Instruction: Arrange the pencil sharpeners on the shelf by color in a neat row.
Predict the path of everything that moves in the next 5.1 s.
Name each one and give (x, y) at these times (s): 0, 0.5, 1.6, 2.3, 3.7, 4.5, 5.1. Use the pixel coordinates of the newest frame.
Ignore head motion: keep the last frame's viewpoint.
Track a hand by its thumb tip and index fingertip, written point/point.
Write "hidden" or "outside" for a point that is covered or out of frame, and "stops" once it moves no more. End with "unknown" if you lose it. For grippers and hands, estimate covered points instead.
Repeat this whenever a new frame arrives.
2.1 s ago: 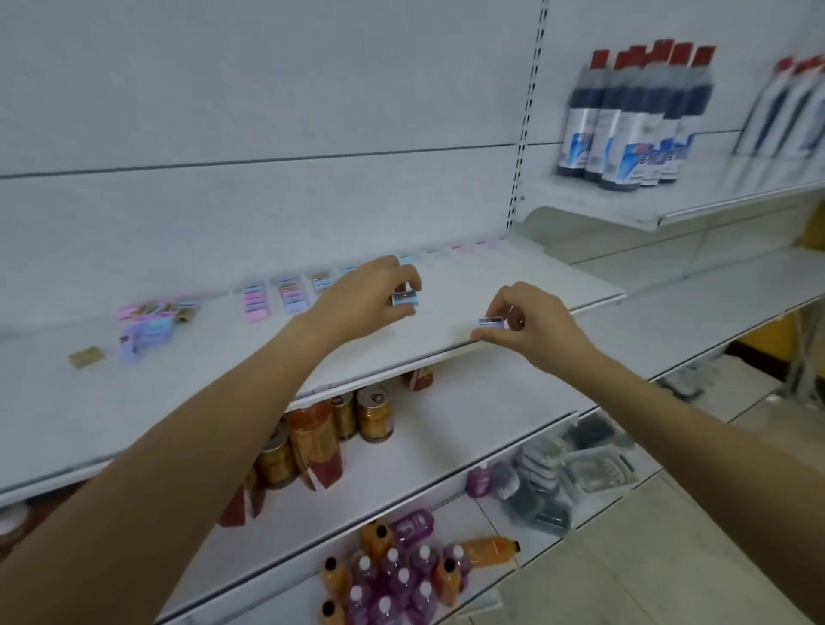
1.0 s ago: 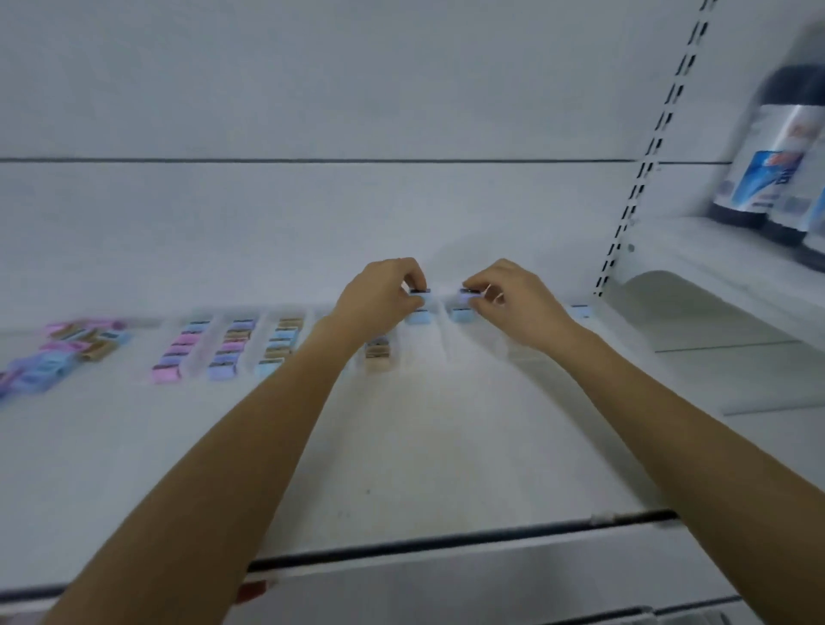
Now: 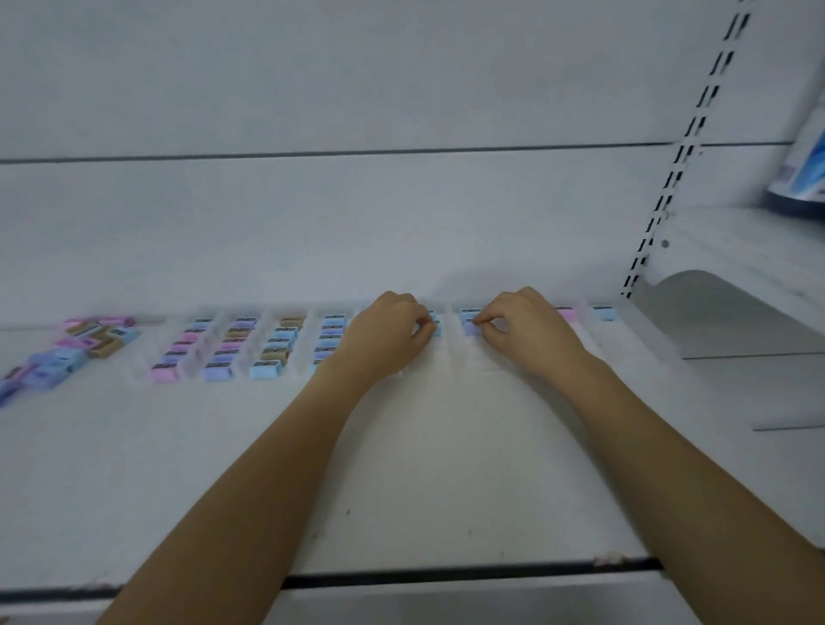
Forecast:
brown pencil sharpener: outside outside outside outside outside (98, 376) (367, 371)
pink pencil sharpener: hidden hidden hidden outside outside (85, 527) (490, 549)
left hand: (429, 314)/(426, 320) (423, 302)/(419, 306) outside outside outside (124, 381)/(164, 348) (388, 380)/(409, 361)
right hand: (484, 319)/(472, 321) (480, 304)/(468, 299) outside (20, 335)/(3, 334) (9, 341)/(2, 326) (170, 500)/(178, 469) (501, 502)/(506, 491)

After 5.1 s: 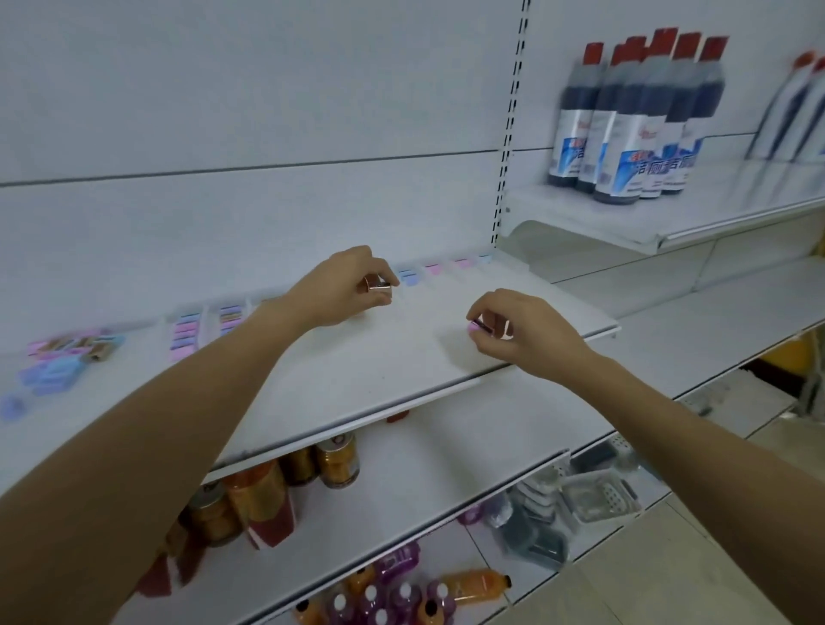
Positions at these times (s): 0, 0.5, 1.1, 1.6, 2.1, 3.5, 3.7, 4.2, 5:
brown pencil sharpener: (380, 285) (417, 248) (434, 262) hidden hidden (439, 273) stops
pink pencil sharpener: (478, 327) (487, 269) (467, 251) (464, 273) (465, 270) stops
left hand: (388, 294)/(395, 283) (423, 250)/(430, 242) (438, 259)/(436, 257) (443, 264)/(433, 267) (453, 262)/(440, 273) (235, 276)/(228, 287) (89, 347)/(98, 353) outside outside/(25, 331)
right hand: (472, 329)/(472, 324) (484, 270)/(482, 267) (471, 253)/(463, 245) (474, 261)/(462, 267) (479, 262)/(463, 262) (299, 347)/(284, 357) (208, 387)/(194, 398) (26, 369)/(12, 378) (54, 330)/(46, 324)

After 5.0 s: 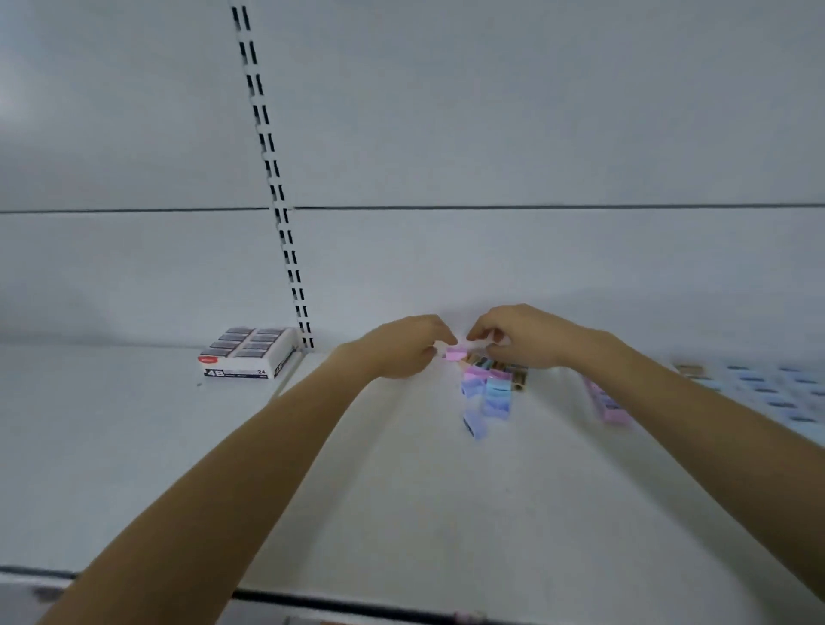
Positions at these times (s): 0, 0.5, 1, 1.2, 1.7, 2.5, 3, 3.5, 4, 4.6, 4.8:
pink pencil sharpener: (455, 354) (438, 363) (424, 358) (425, 358) (435, 350) (622, 404) outside outside outside outside outside
brown pencil sharpener: hidden hidden (463, 372) (468, 375) (485, 343) (754, 490) outside outside outside outside outside
left hand: (425, 342)/(450, 338) (438, 361)/(446, 358) (423, 361)/(437, 350) (428, 360)/(430, 355) (438, 353)/(449, 335) (651, 444)/(625, 397) outside outside outside outside outside
right hand: (485, 347)/(469, 336) (475, 363)/(477, 369) (468, 376)/(457, 360) (472, 379)/(466, 371) (484, 351)/(477, 318) (728, 487)/(709, 452) outside outside outside outside outside

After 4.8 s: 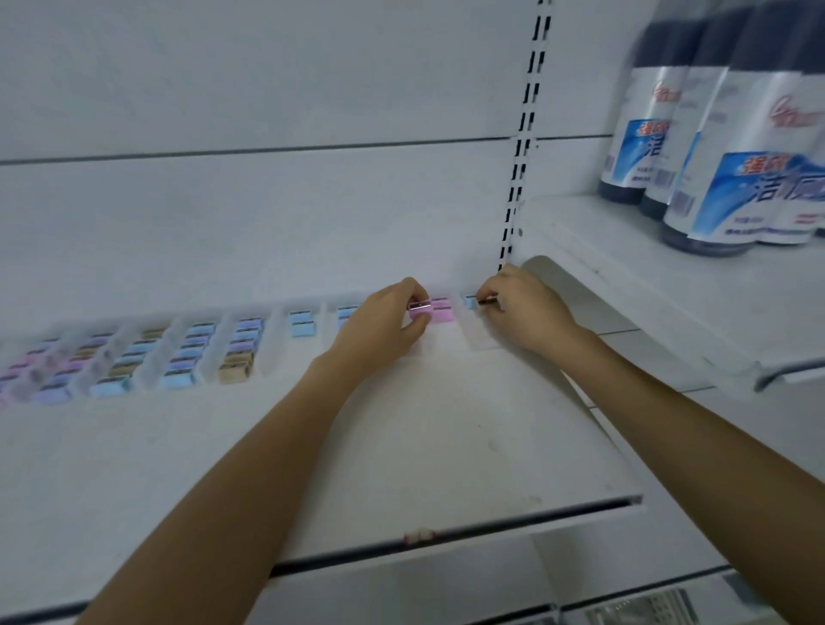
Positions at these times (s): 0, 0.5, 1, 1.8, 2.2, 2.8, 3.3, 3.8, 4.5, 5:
pink pencil sharpener: (420, 308) (421, 309) (282, 327) (303, 340) stops
left hand: (425, 311)/(422, 301) (423, 309)/(422, 300) (288, 323)/(280, 319) (289, 331)/(299, 324) (265, 311)/(271, 306) outside outside outside outside outside
right hand: (493, 299)/(479, 293) (484, 295)/(474, 292) (319, 324)/(313, 313) (329, 347)/(314, 348) (340, 324)/(319, 317) outside outside outside outside outside

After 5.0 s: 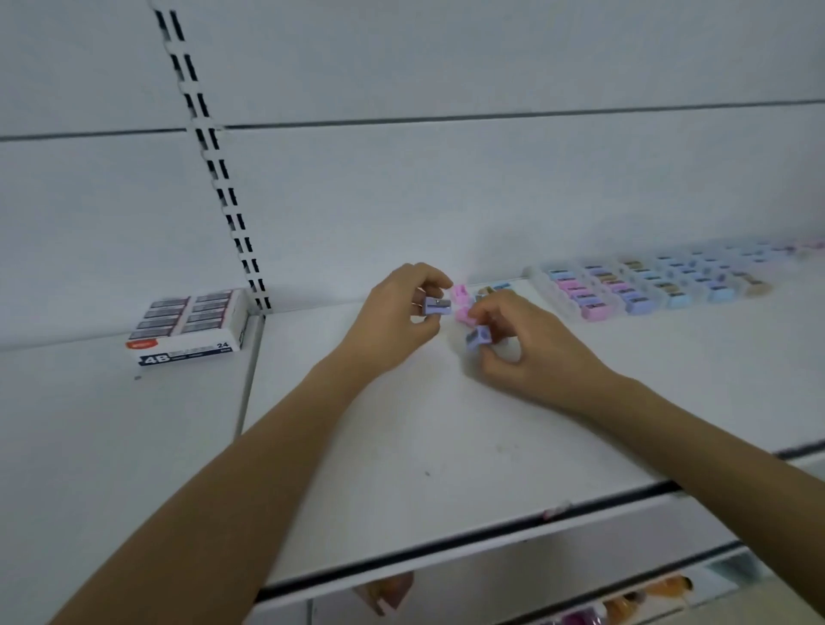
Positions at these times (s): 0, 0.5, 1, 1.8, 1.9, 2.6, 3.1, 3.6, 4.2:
lavender pencil sharpener: (437, 307) (470, 322) (696, 343) outside outside (807, 220) (816, 242) (807, 264) (805, 263)
lavender pencil sharpener: (478, 336) (517, 320) (762, 385) outside outside outside outside (812, 262) outside
left hand: (431, 313)/(449, 289) (480, 334)/(483, 303) (720, 364)/(689, 333) outside outside (798, 223)/(788, 212) (813, 237)/(792, 234) (798, 244)/(780, 248) (810, 221)/(785, 224)
right hand: (477, 344)/(469, 323) (522, 324)/(506, 313) (761, 392)/(742, 372) outside outside outside outside/(818, 230) outside/(810, 255) outside

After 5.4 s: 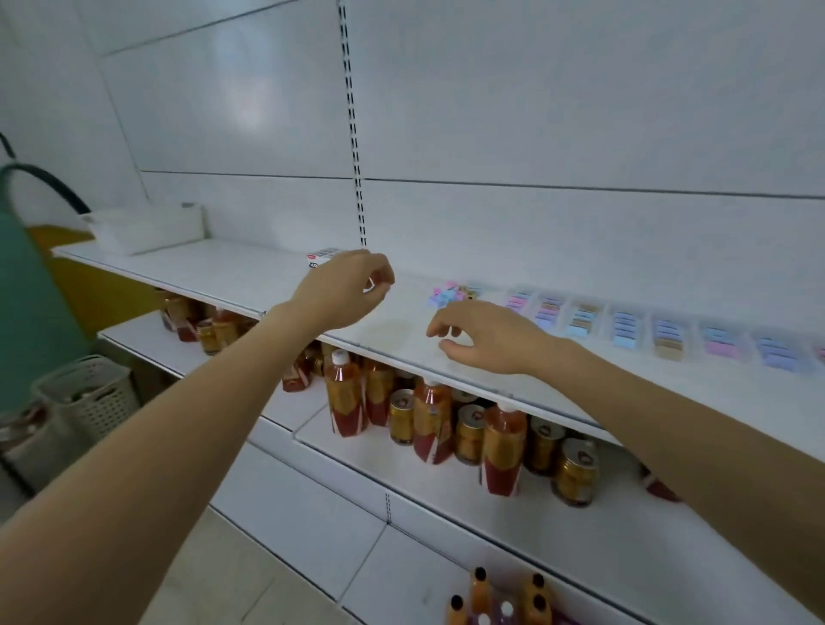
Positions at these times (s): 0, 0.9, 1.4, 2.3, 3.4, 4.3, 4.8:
pink pencil sharpener: hidden (444, 283) (443, 283) (424, 276) (512, 317) outside outside
pink pencil sharpener: hidden (436, 295) (434, 291) (444, 283) (565, 375) outside outside
left hand: (386, 279)/(389, 281) (406, 261)/(420, 265) (436, 278)/(451, 282) (431, 286)/(430, 282) (516, 331)/(522, 324) outside outside
right hand: (438, 339)/(424, 331) (454, 278)/(449, 270) (425, 286)/(437, 287) (441, 285)/(437, 270) (546, 378)/(553, 356) outside outside

